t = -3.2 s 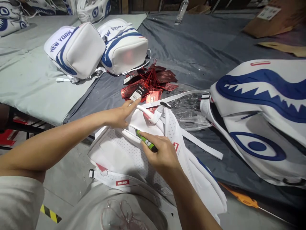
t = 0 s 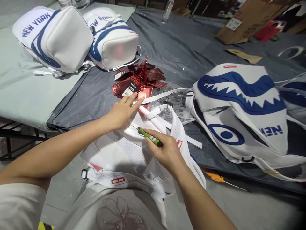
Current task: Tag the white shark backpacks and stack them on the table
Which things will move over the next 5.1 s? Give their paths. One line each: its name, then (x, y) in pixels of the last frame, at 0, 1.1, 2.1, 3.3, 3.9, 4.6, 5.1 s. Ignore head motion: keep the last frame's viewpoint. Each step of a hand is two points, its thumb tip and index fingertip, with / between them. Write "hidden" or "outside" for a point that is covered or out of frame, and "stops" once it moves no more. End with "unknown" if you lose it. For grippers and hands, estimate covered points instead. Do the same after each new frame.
white shark backpack: (141, 157) (135, 151) (133, 150) (134, 155) (135, 161) (131, 160) (131, 160)
green utility knife: (150, 137) (258, 135) hidden hidden (207, 143) (196, 169) (215, 172)
black and pink card: hidden hidden hidden hidden (183, 133) (168, 166) (173, 153)
small stack of black and pink cards: hidden hidden hidden hidden (190, 141) (176, 184) (186, 169)
left hand: (127, 121)/(142, 100) (132, 119)/(139, 102) (133, 115)/(140, 102) (133, 115)/(139, 103) (171, 118)/(185, 105) (172, 152)/(175, 119) (166, 153)/(162, 150)
right hand: (147, 138)/(141, 130) (230, 121)/(231, 111) (179, 111)/(178, 112) unknown

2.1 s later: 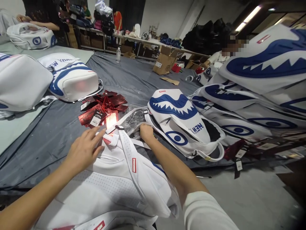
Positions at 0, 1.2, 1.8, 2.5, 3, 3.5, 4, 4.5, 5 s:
white shark backpack: (110, 180) (112, 187) (108, 198) (104, 199) (104, 199) (104, 199) (104, 199) (104, 199) (100, 196)
green utility knife: hidden hidden (154, 160) (150, 188) (161, 186) (172, 171) (147, 135) (142, 218) (122, 164)
black and pink card: hidden hidden (135, 157) (128, 196) (132, 179) (124, 174) (118, 170) (116, 195) (102, 155)
small stack of black and pink cards: hidden hidden (137, 166) (132, 215) (139, 194) (156, 151) (138, 135) (128, 161) hidden
left hand: (101, 144)/(105, 131) (100, 145)/(105, 132) (116, 153)/(131, 134) (123, 184)/(124, 150) (127, 181)/(124, 178) (115, 170)/(114, 168) (109, 170)/(109, 170) (100, 204)/(105, 190) (64, 198)/(53, 180)

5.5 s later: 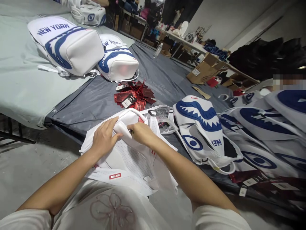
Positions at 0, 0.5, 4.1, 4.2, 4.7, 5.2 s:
white shark backpack: (130, 152) (130, 153) (221, 117) stops
white shark backpack: (67, 47) (67, 47) (77, 95) (76, 99) (72, 112) (116, 155)
green utility knife: (131, 131) (131, 131) (183, 139) (168, 147) (156, 160) (157, 153)
left hand: (122, 134)/(118, 118) (121, 134)/(117, 118) (81, 79)/(76, 62) (74, 102)/(68, 80) (71, 112)/(77, 101) unknown
right hand: (132, 133)/(129, 135) (131, 130)/(129, 132) (180, 138)/(177, 133) (164, 144)/(162, 140) (152, 155)/(148, 149) (170, 137)/(169, 128)

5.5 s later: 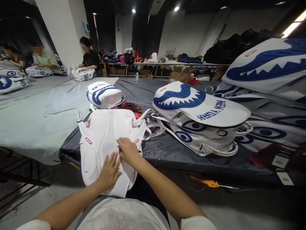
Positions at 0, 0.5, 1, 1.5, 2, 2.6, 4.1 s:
white shark backpack: (110, 152) (113, 151) (107, 130) (116, 150) (117, 150) (116, 153) (114, 144)
green utility knife: (151, 150) (149, 143) (136, 144) (155, 150) (141, 148) hidden (143, 140)
left hand: (120, 169)/(123, 156) (129, 148)/(134, 141) (109, 135)/(107, 128) (134, 141)/(129, 138) (132, 141)/(129, 140) (130, 138)/(129, 139) (129, 144)/(128, 138)
right hand: (124, 146)/(121, 144) (142, 138)/(143, 135) (130, 139)/(131, 121) (149, 145)/(151, 136) (142, 144)/(136, 143) (135, 139)/(135, 140) (136, 138)/(135, 140)

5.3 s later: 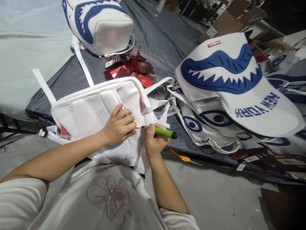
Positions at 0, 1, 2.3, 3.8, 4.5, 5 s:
white shark backpack: (103, 125) (110, 125) (102, 137) (104, 134) (102, 132) (102, 132)
green utility knife: (161, 132) (159, 131) (135, 112) (134, 122) (123, 117) (121, 116)
left hand: (136, 130)/(133, 127) (132, 126)/(131, 124) (110, 103)/(126, 74) (113, 104)/(128, 80) (114, 101)/(129, 80) (114, 100)/(128, 80)
right hand: (151, 124)/(148, 128) (149, 126)/(146, 129) (125, 114)/(128, 99) (129, 123)/(126, 108) (120, 118)/(116, 113) (121, 120)/(114, 114)

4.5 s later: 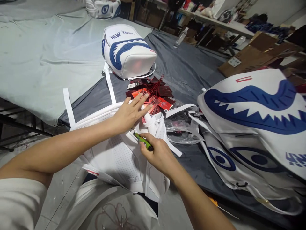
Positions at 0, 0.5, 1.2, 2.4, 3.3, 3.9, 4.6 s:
white shark backpack: (120, 152) (119, 153) (119, 151) (120, 154) (124, 160) (128, 161) (128, 156)
green utility knife: (143, 141) (141, 140) (140, 141) (140, 143) (133, 134) stops
left hand: (135, 122)/(152, 106) (134, 122)/(151, 106) (135, 120)/(152, 106) (135, 121)/(152, 106) (123, 122)/(138, 94) (124, 116)/(138, 94) (124, 116)/(132, 92)
right hand: (141, 142)/(136, 136) (141, 144)/(134, 136) (140, 144)/(134, 135) (138, 142)/(134, 134) (132, 135)/(128, 125) (135, 137)/(131, 127) (132, 132)/(128, 124)

